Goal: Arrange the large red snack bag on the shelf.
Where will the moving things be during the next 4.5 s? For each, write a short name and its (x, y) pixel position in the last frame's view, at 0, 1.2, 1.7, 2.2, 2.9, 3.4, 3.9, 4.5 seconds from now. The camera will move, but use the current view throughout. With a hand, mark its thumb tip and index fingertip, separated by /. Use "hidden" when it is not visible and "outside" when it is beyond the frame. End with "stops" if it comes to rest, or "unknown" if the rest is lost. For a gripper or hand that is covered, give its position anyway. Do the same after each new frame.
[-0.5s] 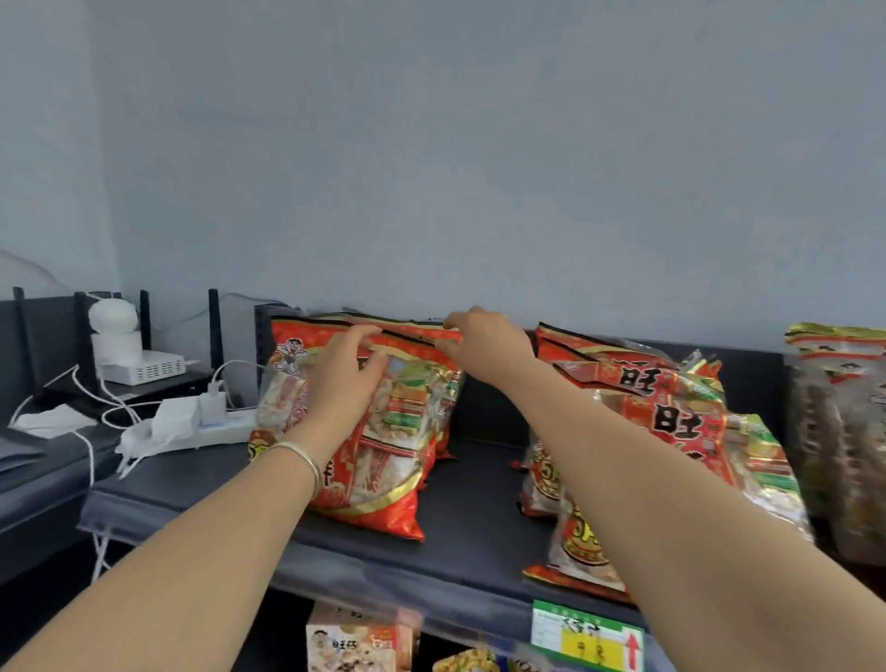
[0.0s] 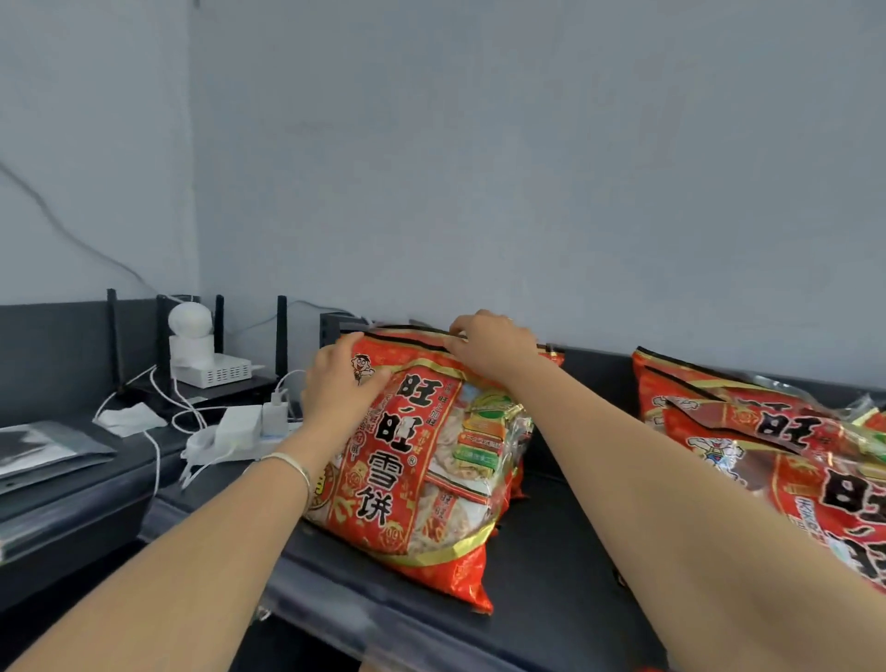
large red rice cracker bag: (415, 464) (419, 484) (429, 462) stops
large red rice cracker bag: (436, 339) (471, 354) (484, 370) (500, 378) (507, 370) (522, 366) (467, 360) (467, 360)
large red rice cracker bag: (824, 520) (824, 520) (824, 520) (824, 520) (824, 520) (824, 520) (765, 575) (766, 548)
left hand: (390, 366)/(359, 330) (395, 367)/(401, 382) (433, 329)/(431, 315) (445, 328)/(443, 326) (455, 336)/(457, 330) (489, 360)/(489, 347) (656, 458)/(638, 425) (757, 580)/(665, 459)
right hand: (444, 333)/(453, 329) (469, 337)/(465, 333) (489, 345)/(488, 342) (505, 341)/(500, 343) (484, 333)/(489, 323) (534, 365)/(539, 345) (771, 461)/(750, 421) (850, 547)/outside

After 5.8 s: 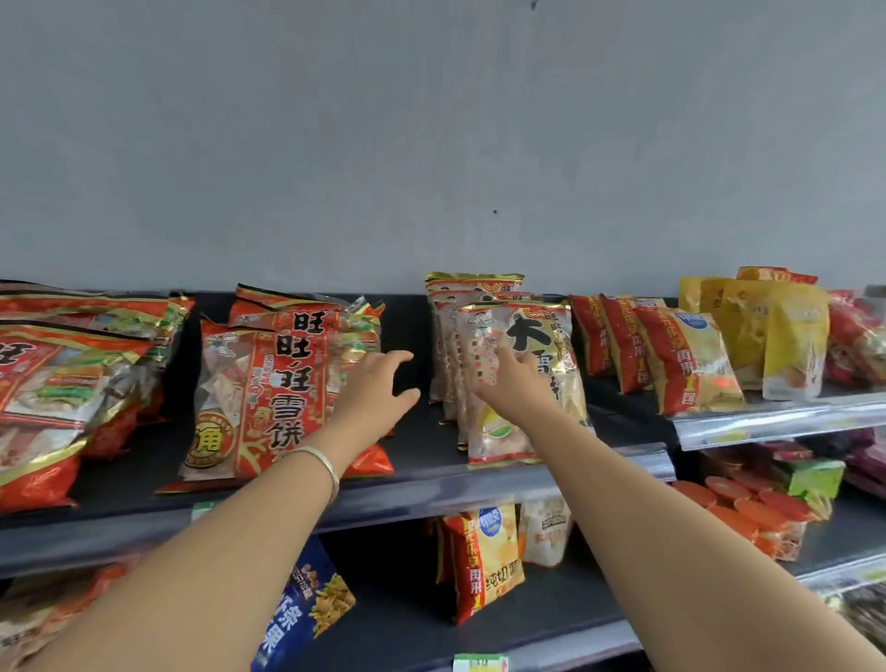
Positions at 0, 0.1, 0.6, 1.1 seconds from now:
clear and gold rice cracker bag: (523, 381) (515, 380) (495, 378) (492, 381)
left hand: (417, 385)/(409, 349) (457, 403)/(446, 362) (529, 459)/(497, 401) (518, 442)/(497, 401)
right hand: (479, 383)/(499, 344) (508, 393)/(527, 356) (545, 420)/(575, 398) (557, 426)/(570, 407)

